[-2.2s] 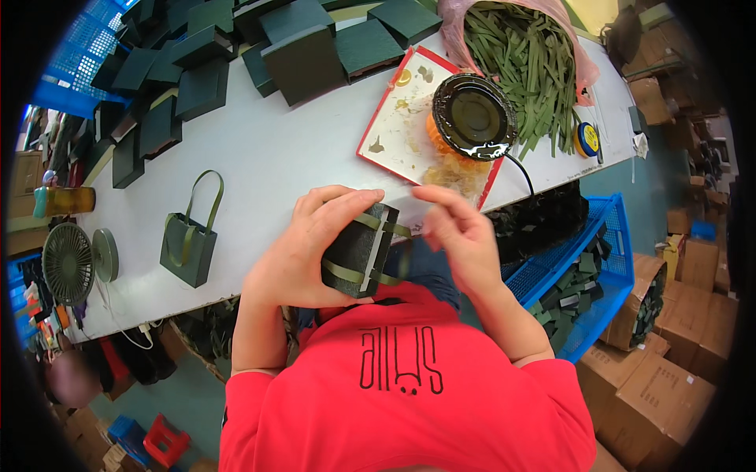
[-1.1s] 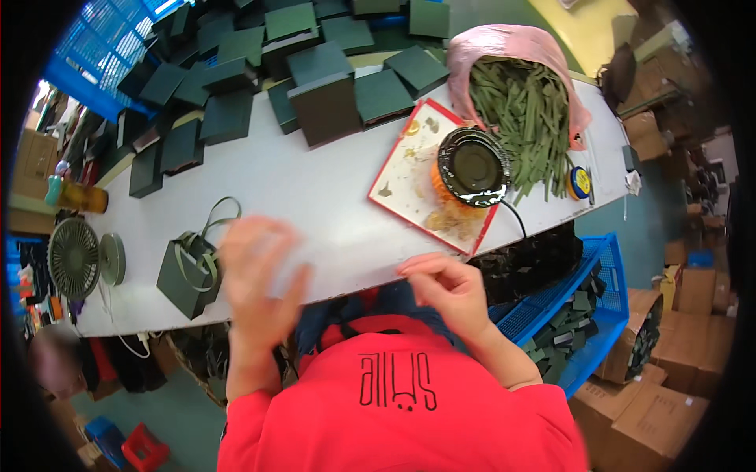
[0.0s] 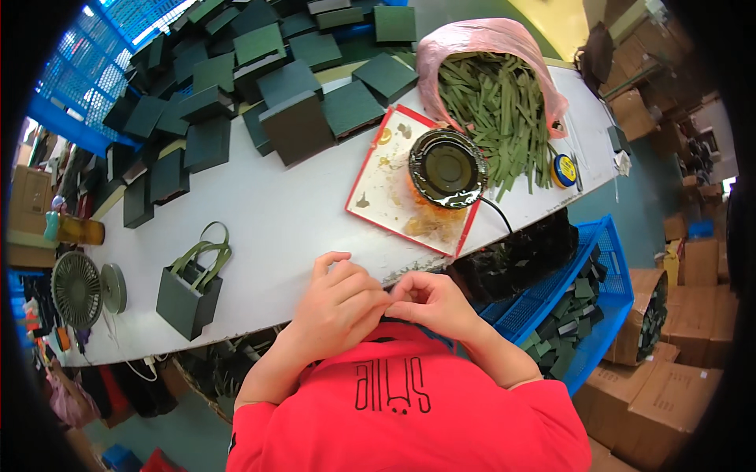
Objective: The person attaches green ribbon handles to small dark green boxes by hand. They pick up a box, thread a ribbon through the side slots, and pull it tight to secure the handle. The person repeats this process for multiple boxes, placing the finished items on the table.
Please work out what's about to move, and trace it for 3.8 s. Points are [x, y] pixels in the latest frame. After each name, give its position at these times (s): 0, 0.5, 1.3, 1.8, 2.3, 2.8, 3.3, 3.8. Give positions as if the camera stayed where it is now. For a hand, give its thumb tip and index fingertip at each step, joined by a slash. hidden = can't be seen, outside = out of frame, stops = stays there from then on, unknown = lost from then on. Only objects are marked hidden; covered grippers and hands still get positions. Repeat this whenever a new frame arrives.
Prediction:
small dark green box: [298, 129] [308, 127] [280, 227] [275, 239] [302, 245] [353, 284] [393, 336] [397, 343]
green ribbon strip: hidden hidden hidden [534, 176] [540, 187] [530, 201] [408, 269] [393, 271]
left hand: [377, 301]/[381, 298] [322, 147]/[314, 100] [280, 268]/[247, 211] [292, 270]/[250, 204] [312, 274]/[295, 206] [356, 331]/[352, 241] [350, 354]/[434, 293] [370, 390]/[432, 295]
right hand: [390, 311]/[394, 306] [513, 223]/[513, 215] [532, 186]/[535, 191] [532, 189]/[536, 192] [534, 204]/[537, 208] [525, 231]/[521, 225] [452, 339]/[443, 345] [498, 252]/[489, 270]

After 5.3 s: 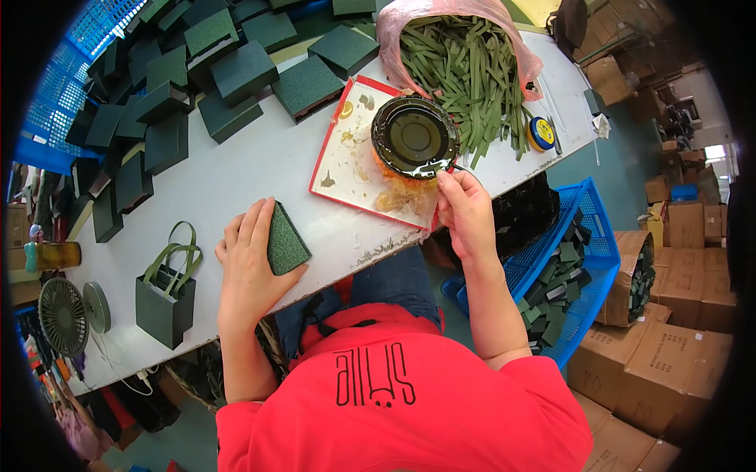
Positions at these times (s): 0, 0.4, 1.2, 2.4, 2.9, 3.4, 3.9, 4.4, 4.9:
small dark green box: hidden [282, 240] [321, 272] [316, 269] [304, 265] [314, 273] [288, 275] [318, 275] [318, 275]
green ribbon strip: [442, 195] [444, 195] [361, 288] [352, 283] [358, 276] [385, 266] [380, 255] stops
right hand: [443, 173]/[445, 186] [451, 178]/[453, 188] [353, 293]/[367, 297] [349, 285]/[359, 280] [380, 259]/[372, 257] [424, 237]/[400, 224] [461, 206]/[448, 202] [434, 185]/[425, 194] [433, 179]/[430, 192]

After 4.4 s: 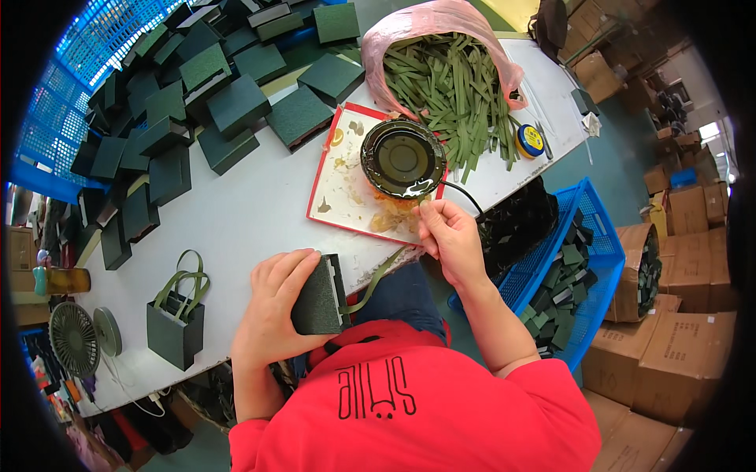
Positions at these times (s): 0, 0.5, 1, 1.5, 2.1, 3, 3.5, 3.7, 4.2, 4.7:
small dark green box: [319, 296] [319, 296] [317, 296] [322, 295] [324, 300] [327, 305] [326, 303] [333, 313] [322, 301] [246, 279]
green ribbon strip: [383, 268] [381, 270] [384, 272] [386, 272] [368, 318] [366, 316] [382, 309] [371, 309] [380, 301] [249, 201]
left hand: [327, 331]/[316, 256] [327, 330]/[318, 258] [326, 330]/[316, 258] [329, 329]/[320, 258] [335, 331]/[325, 252] [333, 331]/[332, 260] [329, 330]/[331, 264] [333, 339]/[343, 274] [328, 328]/[326, 259] [247, 275]/[225, 246]
right hand: [425, 203]/[418, 213] [423, 197]/[422, 210] [431, 201]/[431, 213] [430, 196]/[431, 210] [365, 276]/[370, 281] [364, 273]/[364, 276] [367, 272]/[370, 253] [356, 285]/[370, 283] [366, 265]/[361, 264] [471, 222]/[463, 228]

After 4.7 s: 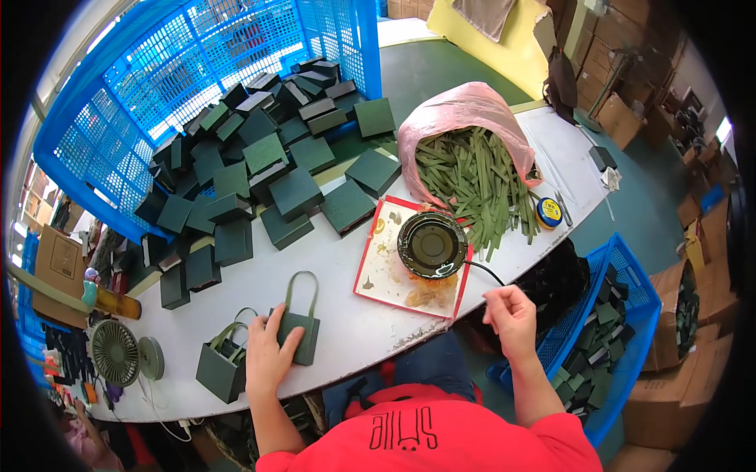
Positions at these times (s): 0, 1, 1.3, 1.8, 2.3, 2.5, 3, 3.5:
small dark green box: [297, 337] [313, 319] [325, 319] [320, 314] [313, 316] [312, 314] [318, 314] [323, 315]
green ribbon strip: [304, 274] [322, 313] [328, 326] [318, 323] [311, 324] [309, 319] [315, 319] [321, 320]
left hand: [298, 334]/[280, 308] [324, 342]/[311, 342] [339, 344]/[331, 306] [334, 339]/[310, 287] [329, 335]/[300, 285] [328, 335]/[299, 286] [332, 332]/[304, 283] [337, 333]/[309, 284]
right hand: [490, 295]/[484, 300] [535, 305]/[535, 285] [521, 274]/[513, 259] [489, 240]/[491, 169] [503, 197]/[496, 154] [520, 243]/[512, 231] [499, 247]/[499, 245] [494, 258]/[498, 252]

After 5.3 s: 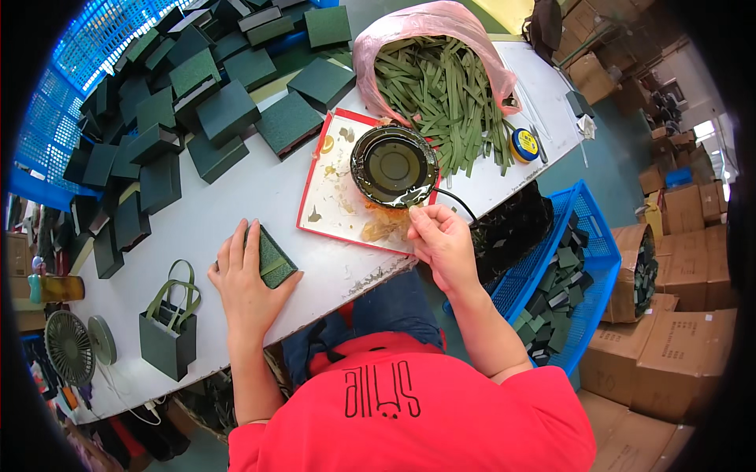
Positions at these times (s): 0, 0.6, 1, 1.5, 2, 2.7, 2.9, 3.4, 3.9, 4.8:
small dark green box: [270, 257] [271, 258] [271, 259] [270, 263] [319, 290] [334, 298] [323, 290] [328, 286] [332, 278] [317, 298]
green ribbon strip: [272, 267] [271, 266] [271, 266] [269, 271] [311, 305] [332, 313] [319, 306] [327, 303] [328, 303] [310, 318]
green ribbon strip: [416, 224] [413, 225] [418, 222] [420, 225] [351, 298] [363, 305] [354, 302] [355, 304] [384, 280] [401, 284]
right hand: [417, 209]/[413, 216] [411, 209]/[416, 219] [419, 209]/[423, 219] [420, 218]/[423, 226] [353, 303]/[361, 305] [354, 310]/[366, 320] [356, 294]/[354, 305] [348, 293]/[358, 302] [387, 280]/[364, 274] [439, 219]/[429, 223]

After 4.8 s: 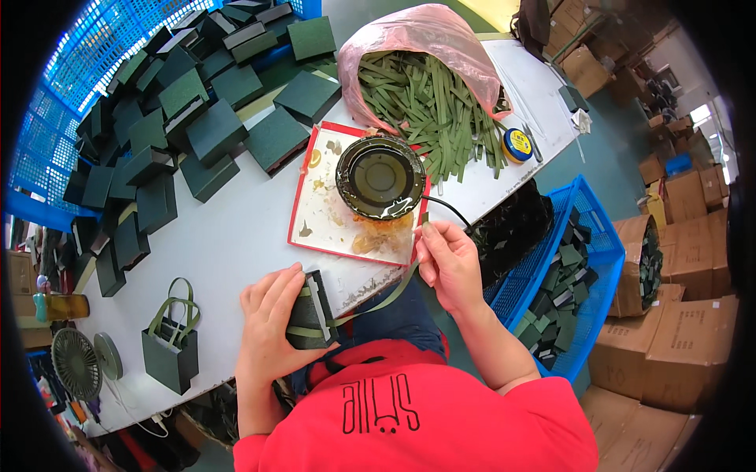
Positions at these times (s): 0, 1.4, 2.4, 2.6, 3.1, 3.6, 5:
small dark green box: [311, 312] [319, 316] [322, 317] [322, 317] [331, 316] [330, 320] [144, 335]
green ribbon strip: [305, 332] [312, 335] [317, 336] [316, 336] [327, 335] [323, 338] [146, 351]
green ribbon strip: [393, 295] [386, 332] [385, 312] [373, 310] [376, 308] [381, 312] [170, 275]
left hand: [329, 342]/[302, 276] [342, 350]/[317, 267] [345, 349]/[326, 271] [345, 349]/[324, 270] [346, 345]/[336, 273] [349, 351]/[330, 272] [177, 339]/[108, 305]
right hand: [429, 228]/[420, 233] [366, 289]/[370, 293] [370, 281]/[363, 284] [373, 277]/[367, 278] [369, 266]/[360, 270] [373, 278]/[383, 243] [370, 284]/[365, 283]

